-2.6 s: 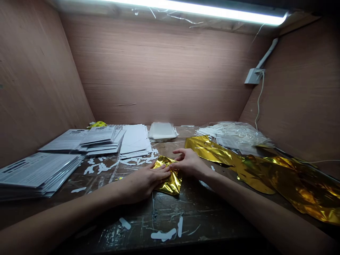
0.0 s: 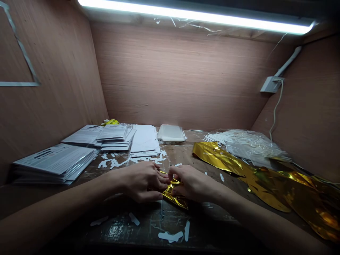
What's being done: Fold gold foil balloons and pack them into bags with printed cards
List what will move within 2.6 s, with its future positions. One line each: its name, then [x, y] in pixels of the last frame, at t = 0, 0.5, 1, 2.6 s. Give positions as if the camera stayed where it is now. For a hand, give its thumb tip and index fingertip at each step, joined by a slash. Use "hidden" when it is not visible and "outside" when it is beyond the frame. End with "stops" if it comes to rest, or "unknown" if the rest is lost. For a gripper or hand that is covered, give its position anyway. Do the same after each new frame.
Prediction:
folded gold foil balloon: [173, 193] [172, 193] [167, 187] [182, 146]
right hand: [173, 192]/[170, 181] [173, 196]/[173, 185] [177, 190]/[169, 183] [188, 155]/[188, 148]

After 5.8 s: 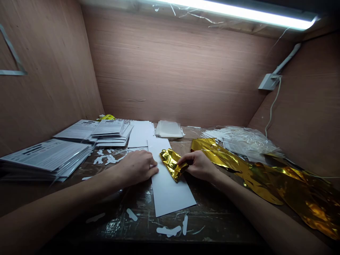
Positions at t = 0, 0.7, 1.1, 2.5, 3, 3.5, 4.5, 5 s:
folded gold foil balloon: [172, 163] [170, 186] [172, 192] [165, 189] [162, 190] [161, 190] hidden hidden
right hand: [184, 168]/[176, 166] [182, 201]/[170, 198] [175, 197]/[171, 190] [168, 188]/[166, 179] [167, 192]/[162, 180] [163, 188]/[160, 176] [167, 172]/[160, 166] [168, 164]/[167, 162]

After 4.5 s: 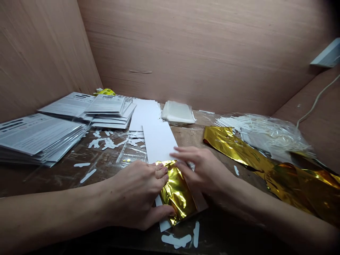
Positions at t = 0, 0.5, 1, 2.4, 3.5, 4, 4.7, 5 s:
white printed folding card: [166, 160] [168, 156] [176, 190] [182, 140] [221, 113] [218, 115] [214, 118] [190, 134]
clear plastic bag: hidden hidden hidden hidden hidden [180, 110] [176, 96] [168, 108]
right hand: [176, 167]/[166, 158] [176, 156]/[175, 153] [184, 182]/[177, 166] [194, 144]/[197, 158] [223, 120]/[220, 130] [221, 122]/[217, 129] [215, 124]/[213, 130] [198, 136]/[200, 145]

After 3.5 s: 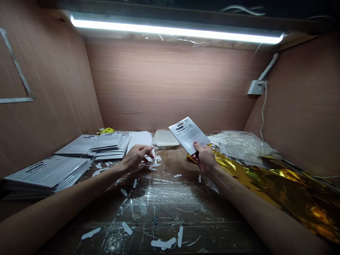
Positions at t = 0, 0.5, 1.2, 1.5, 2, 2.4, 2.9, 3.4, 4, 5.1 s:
white printed folding card: [189, 136] [191, 138] [188, 140] [171, 154] [165, 167] [169, 158] [173, 153] [174, 150] [166, 155] [164, 153]
clear plastic bag: hidden [167, 137] [162, 127] [156, 137] [162, 162] [164, 155] [168, 149] [169, 147] [163, 151] [162, 152]
left hand: [153, 147]/[153, 158] [165, 139]/[159, 137] [157, 130]/[154, 131] [150, 136]/[150, 135] [149, 145]/[152, 148] [150, 148]/[153, 148] [152, 149]/[157, 150] [152, 149]/[158, 151] [151, 147]/[153, 145] [153, 147]/[153, 147]
right hand: [191, 141]/[193, 148] [195, 142]/[193, 148] [191, 144]/[190, 149] [178, 155]/[180, 162] [172, 166]/[176, 171] [176, 158]/[181, 165] [180, 153]/[182, 160] [183, 150]/[184, 157] [173, 159]/[176, 170] [173, 156]/[178, 166]

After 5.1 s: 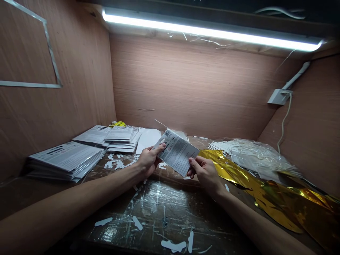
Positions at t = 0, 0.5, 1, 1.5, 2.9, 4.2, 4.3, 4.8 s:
left hand: [166, 145]/[166, 145] [166, 142]/[166, 143] [170, 146]/[170, 146] [174, 151]/[172, 149] [162, 147]/[161, 149] [175, 157]/[174, 156] [175, 158]/[175, 157] [174, 155]/[174, 153]
right hand: [188, 157]/[190, 168] [185, 158]/[186, 167] [186, 158]/[187, 168] [186, 159]/[187, 170] [188, 161]/[191, 171] [184, 162]/[186, 170] [182, 164]/[185, 171] [200, 154]/[198, 156]

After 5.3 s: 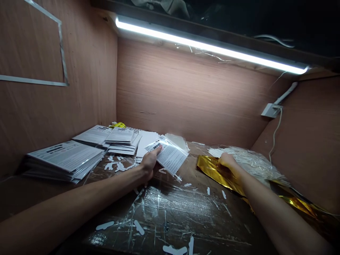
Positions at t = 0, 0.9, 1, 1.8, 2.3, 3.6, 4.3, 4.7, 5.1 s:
thin white straw: hidden [209, 137] [207, 138] [195, 147] [192, 148] [193, 158] [194, 158] [193, 154] [186, 152]
left hand: [163, 146]/[166, 150] [166, 150]/[167, 154] [166, 150]/[167, 154] [168, 153]/[169, 150] [171, 153]/[170, 150] [163, 148]/[164, 149] [164, 149]/[165, 150] [165, 150]/[166, 151] [172, 158]/[173, 154]

